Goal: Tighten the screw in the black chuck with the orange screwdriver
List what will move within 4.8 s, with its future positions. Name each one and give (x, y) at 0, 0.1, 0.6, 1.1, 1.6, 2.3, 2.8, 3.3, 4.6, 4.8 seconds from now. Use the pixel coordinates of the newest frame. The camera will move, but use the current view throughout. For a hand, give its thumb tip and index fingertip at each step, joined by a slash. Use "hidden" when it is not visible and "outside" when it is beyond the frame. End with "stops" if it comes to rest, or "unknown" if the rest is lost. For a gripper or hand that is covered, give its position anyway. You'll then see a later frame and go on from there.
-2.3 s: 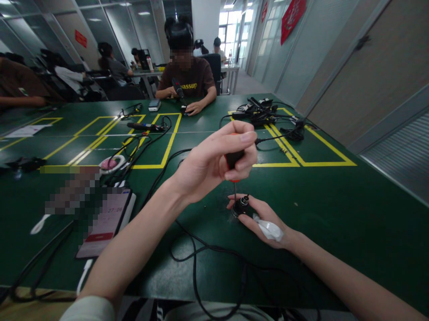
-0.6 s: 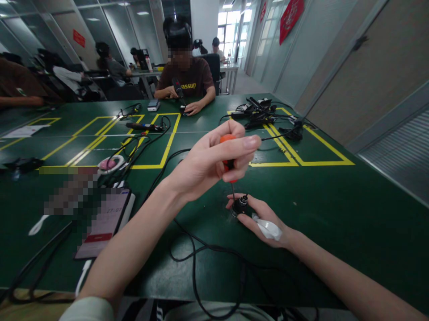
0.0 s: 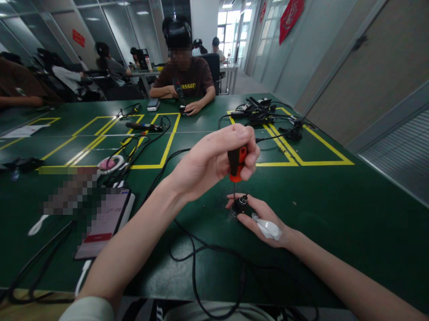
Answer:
left hand: (263, 128)/(248, 153) (268, 134)/(235, 150) (248, 114)/(241, 157) (274, 142)/(247, 152) (248, 108)/(240, 159) (251, 126)/(247, 142) (245, 110)/(249, 155) (280, 149)/(233, 151) (269, 132)/(260, 157) (263, 127)/(259, 155)

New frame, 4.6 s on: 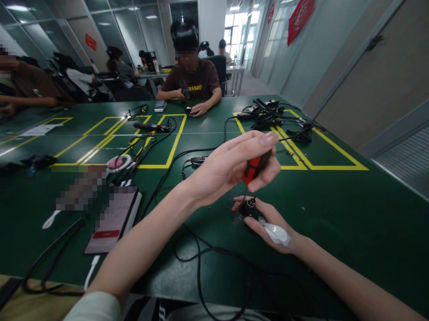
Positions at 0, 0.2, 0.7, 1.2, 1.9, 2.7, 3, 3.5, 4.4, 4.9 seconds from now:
orange and black screwdriver: (252, 172) (248, 167) (252, 176) (254, 171) (245, 164) (251, 162) (242, 158) (224, 155) (230, 158) (224, 161)
black chuck with silver cylindrical body: (247, 209) (248, 209) (247, 209) (246, 208) (247, 211) (246, 208) (249, 214) (257, 215) stops
left hand: (283, 134)/(271, 160) (275, 129)/(270, 157) (286, 151)/(266, 151) (273, 135)/(283, 154) (283, 166)/(286, 141) (253, 149)/(277, 115) (249, 140)/(255, 122) (235, 138)/(224, 136) (237, 135)/(226, 141) (228, 140)/(215, 150)
right hand: (242, 218)/(233, 207) (242, 216)/(234, 207) (242, 217)/(234, 206) (241, 217)/(232, 205) (242, 219)/(232, 204) (249, 211)/(233, 197) (252, 205)/(231, 194) (256, 201)/(232, 196) (252, 200)/(241, 207) (254, 202)/(240, 208)

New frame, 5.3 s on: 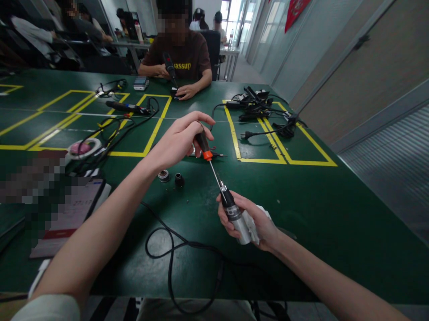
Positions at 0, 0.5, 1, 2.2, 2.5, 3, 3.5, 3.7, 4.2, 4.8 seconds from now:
orange and black screwdriver: (206, 152) (206, 151) (225, 153) (249, 177) (241, 176) (233, 175) (232, 171) (230, 168) (238, 174) (238, 171)
black chuck with silver cylindrical body: (233, 212) (233, 212) (232, 204) (229, 205) (229, 205) (228, 204) (228, 204) (228, 204) (230, 204) (232, 205)
left hand: (202, 132)/(214, 128) (209, 125)/(209, 134) (239, 127)/(245, 111) (250, 192)/(284, 123) (253, 192)/(252, 126) (241, 189)/(245, 186) (239, 189)/(241, 182) (239, 190)/(234, 181) (246, 197)/(234, 180) (242, 195)/(236, 175)
right hand: (230, 197)/(218, 203) (230, 197)/(218, 202) (232, 203)/(225, 194) (227, 208)/(213, 195) (221, 206)/(215, 206) (224, 207)/(213, 203) (224, 210)/(215, 204) (223, 210)/(217, 206) stops

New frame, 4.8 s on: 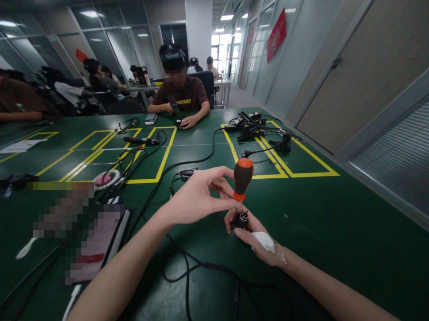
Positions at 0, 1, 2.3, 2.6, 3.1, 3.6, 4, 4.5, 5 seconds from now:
orange and black screwdriver: (240, 190) (245, 190) (238, 181) (240, 185) (237, 198) (239, 190) (248, 187) (255, 179) (248, 182)
left hand: (245, 211)/(239, 193) (251, 211)/(251, 169) (249, 180)/(253, 165) (265, 183)/(246, 179) (275, 159)/(238, 178) (269, 169)/(271, 168) (265, 174)/(274, 185) (287, 172)/(280, 177) (284, 180)/(272, 176)
right hand: (235, 228)/(229, 224) (235, 228)/(230, 224) (235, 228)/(230, 224) (232, 229)/(229, 225) (231, 229)/(230, 227) (232, 234)/(231, 232) stops

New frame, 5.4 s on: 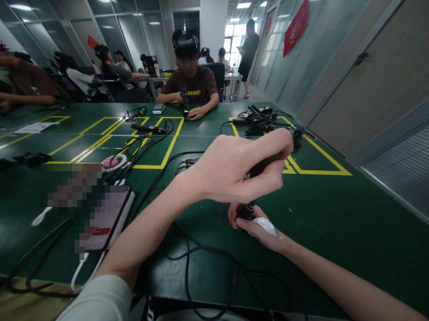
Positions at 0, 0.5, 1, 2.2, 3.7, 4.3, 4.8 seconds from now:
orange and black screwdriver: (258, 171) (257, 165) (257, 171) (261, 169) (267, 174) (268, 174) (264, 173)
left hand: (273, 165)/(279, 169) (269, 160)/(292, 154) (270, 166)/(286, 167) (300, 160)/(280, 170) (307, 165)/(284, 174) (301, 166)/(287, 171) (281, 162)/(289, 166)

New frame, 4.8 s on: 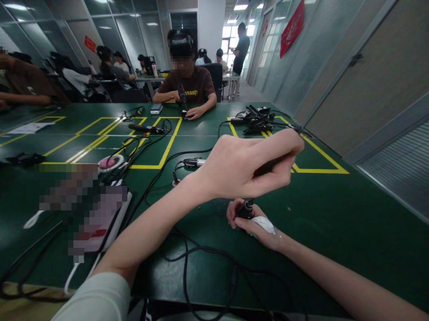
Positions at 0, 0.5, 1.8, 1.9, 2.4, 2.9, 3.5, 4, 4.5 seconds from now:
orange and black screwdriver: (263, 170) (262, 168) (261, 172) (262, 172) (259, 168) (256, 170) (261, 170) (255, 169) (256, 166)
left hand: (280, 159)/(289, 163) (303, 163)/(285, 162) (284, 164)/(289, 171) (281, 164)/(292, 171) (289, 157)/(292, 163) (287, 160)/(278, 170) (286, 161)/(299, 162) (284, 160)/(275, 170) (291, 160)/(271, 168)

